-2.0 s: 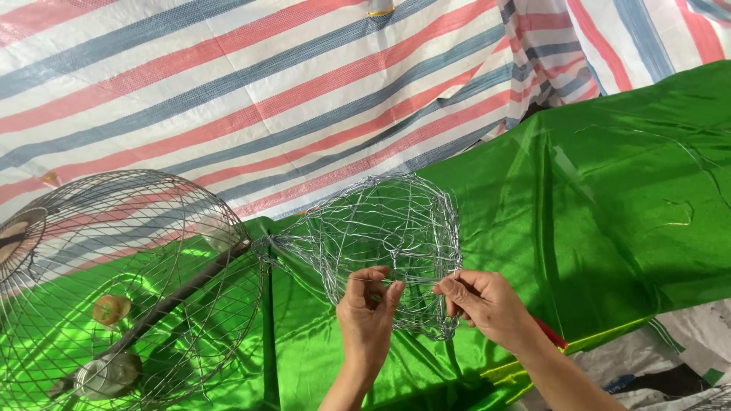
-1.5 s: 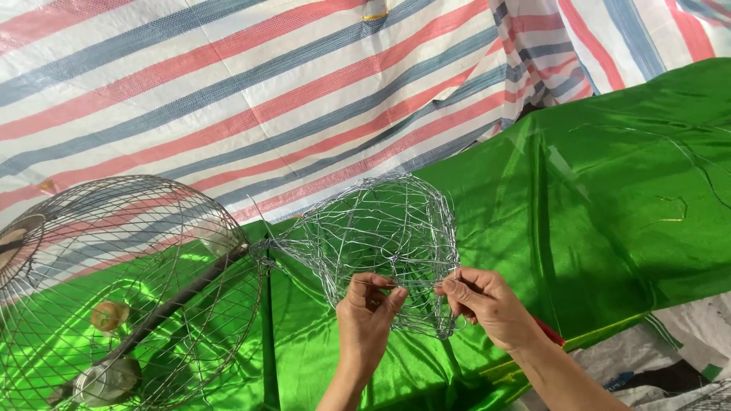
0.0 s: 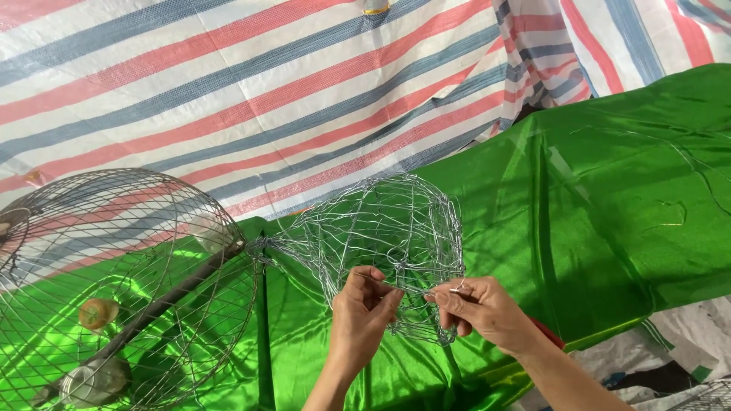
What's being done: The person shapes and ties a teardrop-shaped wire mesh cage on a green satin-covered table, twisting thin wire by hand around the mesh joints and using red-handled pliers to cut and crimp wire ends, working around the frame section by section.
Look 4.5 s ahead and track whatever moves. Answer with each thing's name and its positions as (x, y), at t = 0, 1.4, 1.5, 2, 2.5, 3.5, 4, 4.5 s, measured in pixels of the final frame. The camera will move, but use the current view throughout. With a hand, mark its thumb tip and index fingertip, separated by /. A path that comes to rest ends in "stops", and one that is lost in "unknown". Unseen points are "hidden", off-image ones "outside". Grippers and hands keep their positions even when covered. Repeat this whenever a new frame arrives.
red-handled pliers: (549, 335) (549, 335) (500, 308) (496, 310) (514, 300) (502, 333) (517, 337) (526, 341)
left hand: (400, 295)/(386, 283) (410, 284)/(397, 269) (412, 280)/(404, 279) (389, 238)/(390, 237) (392, 246)/(392, 251) (428, 274)/(422, 276) (431, 277)/(425, 275) (437, 278)/(429, 276)
right hand: (441, 300)/(425, 300) (503, 290)/(503, 284) (498, 313)/(503, 306) (501, 321)/(511, 312) (542, 305)/(526, 287) (531, 364)/(512, 325) (531, 359)/(511, 325) (535, 352)/(518, 325)

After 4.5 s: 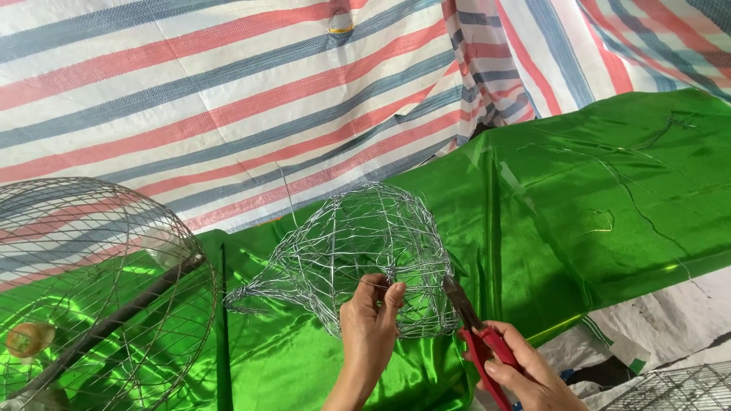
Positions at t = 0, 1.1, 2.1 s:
teardrop-shaped silver wire cage: (360, 259) (368, 261) (341, 261)
red-handled pliers: (477, 337) (477, 330) (504, 274)
left hand: (400, 286)/(393, 285) (415, 290)/(409, 291) (346, 278)/(346, 270)
right hand: (491, 353)/(475, 329) (473, 357)/(487, 310) (512, 301)/(503, 262)

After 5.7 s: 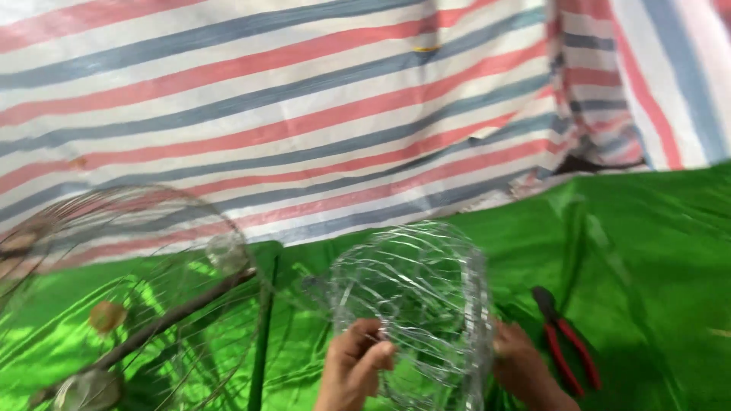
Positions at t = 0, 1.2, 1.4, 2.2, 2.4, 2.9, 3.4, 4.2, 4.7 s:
teardrop-shaped silver wire cage: (409, 311) (392, 305) (391, 307) (391, 304) (392, 303) (394, 303) (393, 304) (388, 294) (394, 298)
left hand: (389, 346)/(389, 332) (409, 340)/(401, 327) (399, 328)/(404, 318) (409, 335)/(408, 314) (412, 344)/(410, 314) (417, 343)/(412, 334) (415, 347)/(414, 314) (401, 325)/(392, 333) (409, 333)/(401, 330)
right hand: (486, 352)/(482, 335) (430, 346)/(422, 315) (439, 348)/(431, 313) (441, 368)/(441, 344) (445, 367)/(445, 345) (448, 367)/(446, 347) (446, 368)/(443, 343) (467, 351)/(455, 346) (467, 343)/(471, 316)

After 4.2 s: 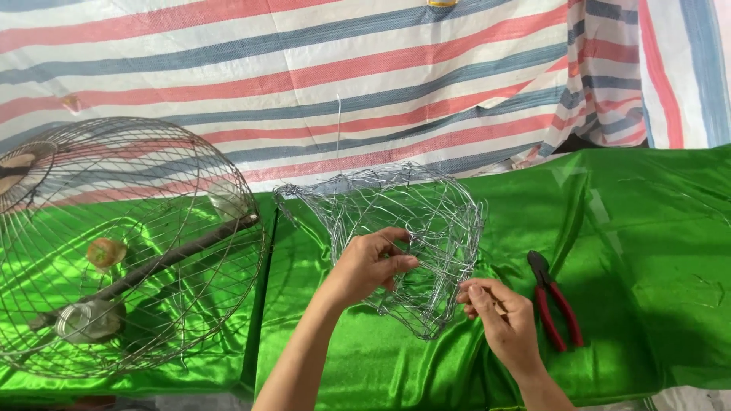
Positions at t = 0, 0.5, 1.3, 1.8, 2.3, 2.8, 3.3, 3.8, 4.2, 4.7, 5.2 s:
teardrop-shaped silver wire cage: (402, 234) (409, 237) (416, 242) (422, 241) (426, 236) (427, 231) (420, 250) (417, 254) (422, 254) (424, 255) (415, 253)
left hand: (415, 261)/(404, 269) (422, 268)/(413, 267) (439, 286)/(444, 257) (427, 290)/(426, 237) (419, 297)/(415, 283) (415, 283)/(421, 275) (406, 276)/(408, 250) (414, 287)/(416, 272) (418, 288)/(423, 277) (427, 288)/(428, 277) (404, 280)/(406, 273)
right hand: (473, 293)/(460, 289) (474, 285)/(481, 261) (446, 279)/(438, 249) (451, 278)/(448, 248) (450, 271)/(447, 244) (453, 272)/(451, 241) (470, 296)/(469, 252) (485, 292)/(478, 256) (495, 289)/(486, 262) (503, 292)/(497, 277) (476, 295)/(488, 265)

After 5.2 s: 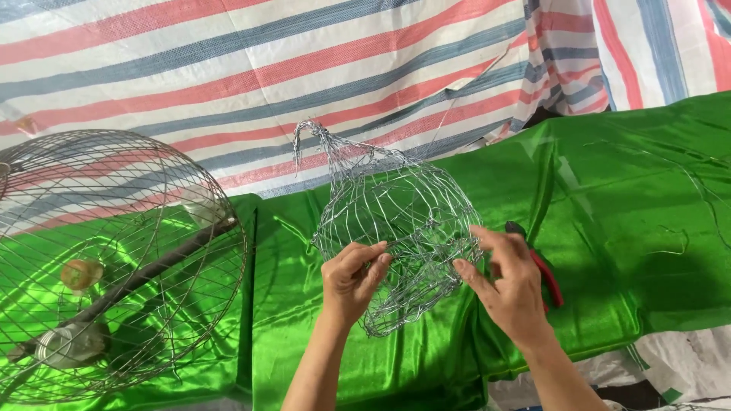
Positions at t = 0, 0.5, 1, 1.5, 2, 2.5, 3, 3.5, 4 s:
teardrop-shaped silver wire cage: (395, 232) (390, 227) (385, 220) (386, 202) (393, 203) (372, 196) (371, 199) (372, 198) (378, 199)
left hand: (388, 259)/(389, 252) (388, 263)/(386, 258) (372, 256)/(377, 251) (379, 243)/(384, 238) (392, 254)/(401, 241) (360, 233)/(366, 220) (362, 244)/(371, 227) (362, 241)/(371, 219) (368, 241)/(383, 225)
right hand: (458, 265)/(467, 235) (451, 265)/(462, 233) (446, 268)/(457, 236) (443, 262)/(450, 245) (444, 264)/(458, 239) (419, 245)/(434, 222) (429, 241)/(439, 223) (428, 250)/(437, 232) (434, 255)/(442, 237)

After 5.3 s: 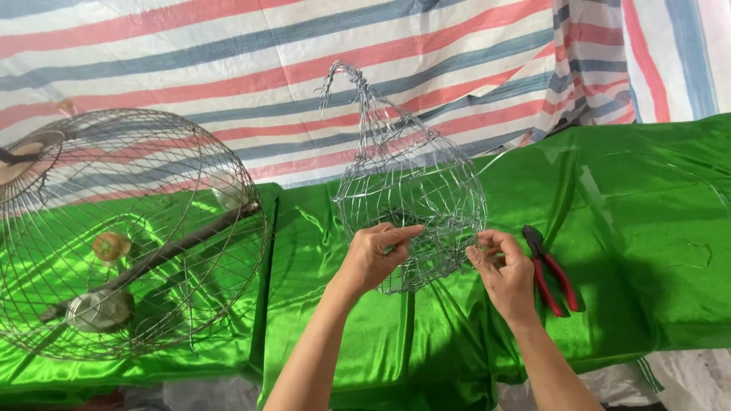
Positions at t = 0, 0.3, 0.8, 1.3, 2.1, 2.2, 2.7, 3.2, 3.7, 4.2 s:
left hand: (402, 241)/(421, 230) (397, 246)/(418, 232) (394, 246)/(410, 233) (387, 249)/(402, 234) (391, 250)/(406, 237) (390, 249)/(405, 236) (392, 250)/(408, 237) (395, 249)/(412, 231) (392, 250)/(410, 230) (402, 252)/(418, 238)
right hand: (467, 248)/(477, 236) (463, 249)/(480, 221) (454, 249)/(456, 240) (443, 244)/(450, 247) (448, 245)/(453, 248) (448, 246)/(452, 249) (459, 252)/(456, 246) (453, 252)/(457, 254) (453, 252)/(457, 257) (457, 257)/(459, 259)

